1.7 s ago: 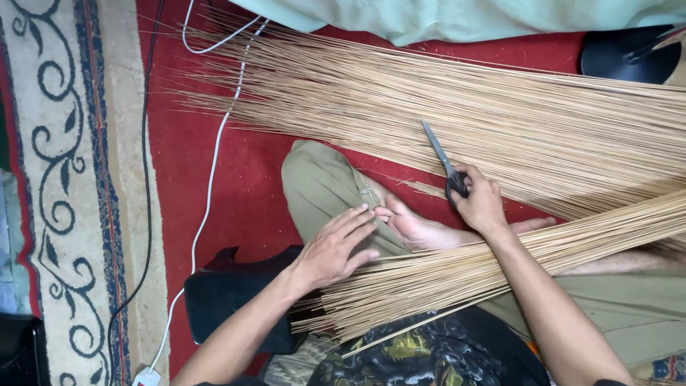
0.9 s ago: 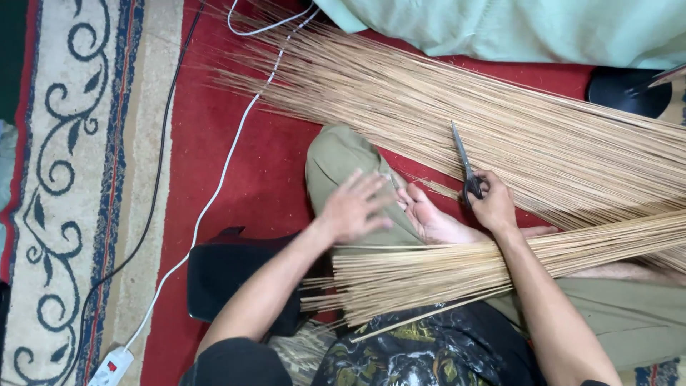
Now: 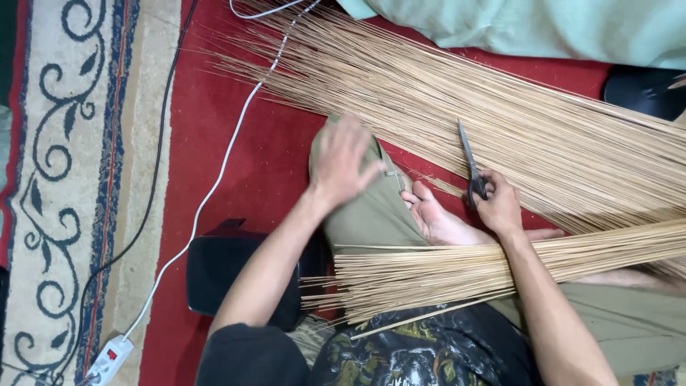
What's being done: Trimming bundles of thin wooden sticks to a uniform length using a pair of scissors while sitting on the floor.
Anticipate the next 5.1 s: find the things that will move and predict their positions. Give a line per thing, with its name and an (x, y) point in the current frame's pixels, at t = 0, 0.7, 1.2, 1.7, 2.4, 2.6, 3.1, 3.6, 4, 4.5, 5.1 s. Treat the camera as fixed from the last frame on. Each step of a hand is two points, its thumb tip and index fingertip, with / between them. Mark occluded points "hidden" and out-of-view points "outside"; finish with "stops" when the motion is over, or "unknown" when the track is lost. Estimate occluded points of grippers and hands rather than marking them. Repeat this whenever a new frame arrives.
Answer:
black-handled scissors: (474, 174) (476, 171) (476, 176) (475, 178) (480, 164) (446, 184) (350, 320) (339, 317) (336, 311) (337, 310) (334, 304)
left hand: (386, 163)/(371, 129) (381, 241)/(395, 208) (353, 178)/(349, 147) (364, 170)/(346, 133) (345, 225)/(345, 201) (327, 259)/(333, 249) (313, 258)/(315, 252) (312, 251)/(315, 251) stops
right hand: (468, 197)/(476, 176) (468, 193)/(477, 173) (469, 198)/(478, 177) (472, 201)/(480, 179) (469, 182)/(485, 161) (438, 202)/(448, 182) (350, 336)/(342, 325) (340, 320)/(334, 327) (335, 316)/(330, 321) (336, 317)/(332, 321) (332, 309)/(329, 313)

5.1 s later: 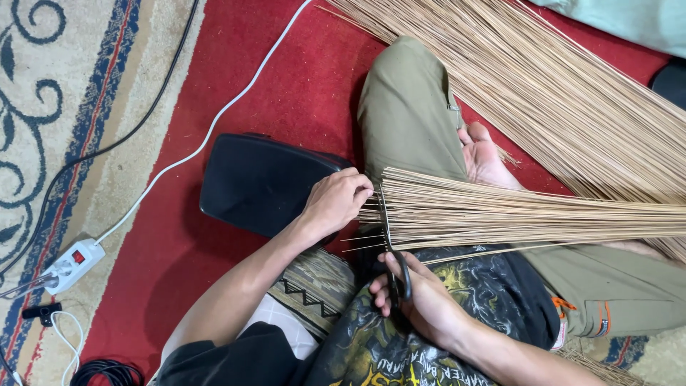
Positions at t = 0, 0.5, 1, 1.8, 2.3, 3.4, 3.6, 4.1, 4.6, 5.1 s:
black-handled scissors: (390, 252) (386, 240) (387, 240) (388, 243) (387, 238) (388, 244) (385, 249) (402, 244) (486, 182) (546, 185)
short stick offcut: hidden hidden hidden hidden hidden hidden (371, 195) (370, 165) (453, 193) (526, 183)
left hand: (367, 190)/(367, 192) (367, 192)/(367, 192) (367, 194)/(368, 195) (374, 197)/(375, 196) (374, 205)/(376, 206) (374, 201)/(373, 202) (369, 197)/(371, 197) (365, 172)/(368, 165) (449, 194)/(454, 192) (517, 183)/(524, 182)
right hand: (391, 256)/(379, 261) (383, 243)/(376, 252) (383, 245)/(375, 252) (383, 249)/(377, 256) (386, 243)/(378, 250) (383, 251)/(375, 251) (382, 256)/(373, 260) (395, 255)/(385, 243) (463, 201)/(476, 182) (524, 198)/(539, 184)

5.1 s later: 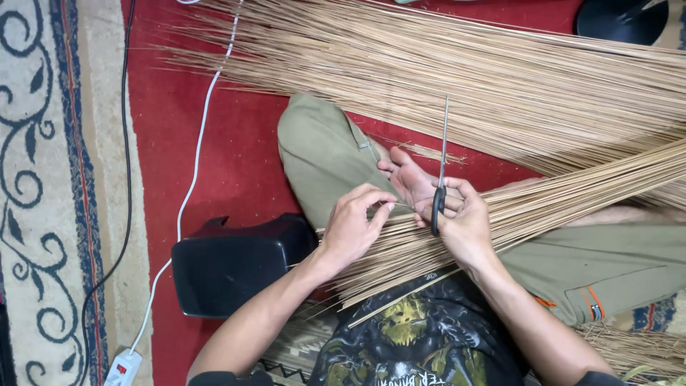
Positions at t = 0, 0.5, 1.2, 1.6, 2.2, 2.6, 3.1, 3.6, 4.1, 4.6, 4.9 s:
black-handled scissors: (441, 184) (468, 160) (444, 149) (438, 149) (426, 140) (430, 140) (436, 136) (455, 136) (359, 230) (315, 259) (326, 248)
short stick offcut: (399, 203) (424, 168) hidden hidden hidden hidden hidden hidden hidden hidden hidden
left hand: (390, 207)/(397, 203) (414, 168)/(416, 166) (400, 165)/(403, 164) (395, 171)/(399, 158) (406, 159)/(417, 154) (413, 155)/(415, 158) (412, 160)/(417, 156) (378, 157)/(378, 152) (285, 244)/(287, 239) (279, 235)/(284, 224) (283, 238)/(287, 237)
right hand: (418, 208)/(436, 183) (444, 176)/(466, 160) (437, 167)/(448, 151) (433, 169)/(443, 152) (427, 171)/(435, 145) (429, 168)/(437, 144) (432, 163)/(442, 141) (426, 161)/(455, 132) (340, 261)/(354, 229) (319, 286)/(312, 247) (337, 255)/(336, 251)

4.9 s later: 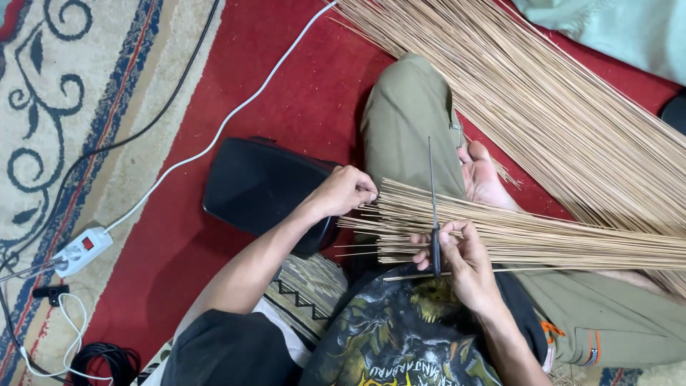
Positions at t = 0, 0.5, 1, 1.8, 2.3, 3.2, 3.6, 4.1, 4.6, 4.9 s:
black-handled scissors: (435, 223) (451, 216) (451, 217) (455, 219) (418, 260) (402, 271) (399, 265) (395, 253) stops
left hand: (371, 198)/(374, 199) (369, 190)/(372, 185) (381, 194)/(383, 197) (343, 153)/(342, 132) (373, 204)/(372, 198) (371, 200)/(371, 203) stops
right hand: (448, 233)/(443, 229) (429, 246)/(452, 226) (431, 243)/(453, 226) (441, 237)/(457, 229) (431, 272)/(402, 259) (406, 279)/(388, 276) (402, 271)/(387, 273) (395, 259)/(383, 263) stops

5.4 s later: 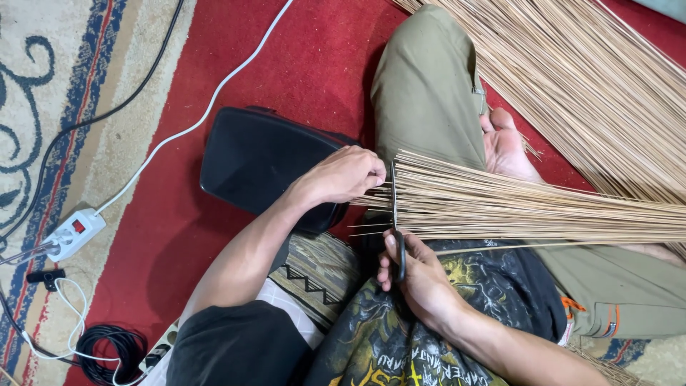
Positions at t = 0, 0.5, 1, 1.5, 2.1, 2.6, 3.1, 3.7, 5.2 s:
black-handled scissors: (396, 231) (391, 236) (397, 242) (533, 178) (500, 211) (536, 216) (529, 215) (537, 208) (535, 134)
short stick offcut: hidden (378, 168) (379, 143) (434, 161) (462, 228) (476, 220) (470, 219) (481, 214) hidden
left hand: (373, 179)/(375, 181) (367, 165)/(365, 166) (369, 145)/(369, 145) (425, 161)/(429, 160) (469, 229)/(474, 219) (397, 296)/(407, 283) (390, 296)/(395, 291) (407, 284)/(396, 284) (496, 147)/(489, 149)
right hand: (390, 239)/(382, 238) (390, 243)/(376, 243) (414, 246)/(380, 253) (501, 202)/(518, 174) (466, 236)/(490, 202) (501, 233)/(529, 210) (496, 234)/(523, 208) (501, 223)/(528, 201) (516, 152)/(533, 136)

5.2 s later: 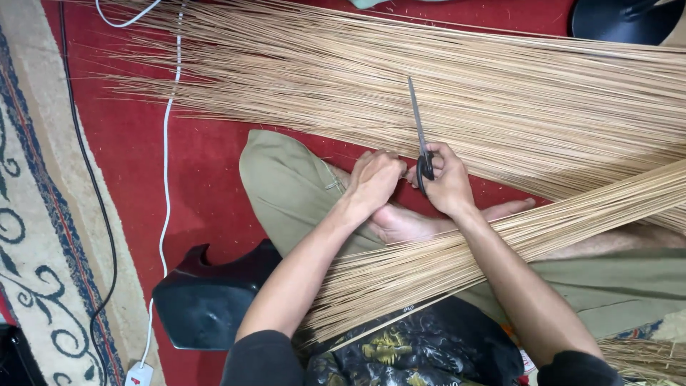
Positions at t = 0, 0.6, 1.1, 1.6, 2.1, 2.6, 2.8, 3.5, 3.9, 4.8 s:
black-handled scissors: (422, 150) (411, 151) (413, 148) (420, 163) (361, 290) outside outside outside outside (288, 383)
left hand: (400, 175)/(398, 177) (402, 168)/(401, 170) (389, 172)/(402, 163) (379, 199)/(381, 191) (283, 335)/(284, 302) (275, 357)/(274, 322) (268, 357)/(270, 334) (258, 353)/(262, 340) (257, 348)/(264, 336) (262, 343)/(269, 332)
right hand: (412, 178)/(424, 151) (414, 178)/(417, 151) (416, 177)/(420, 150) (415, 193)/(425, 163) (355, 323)/(363, 281) outside outside outside outside outside

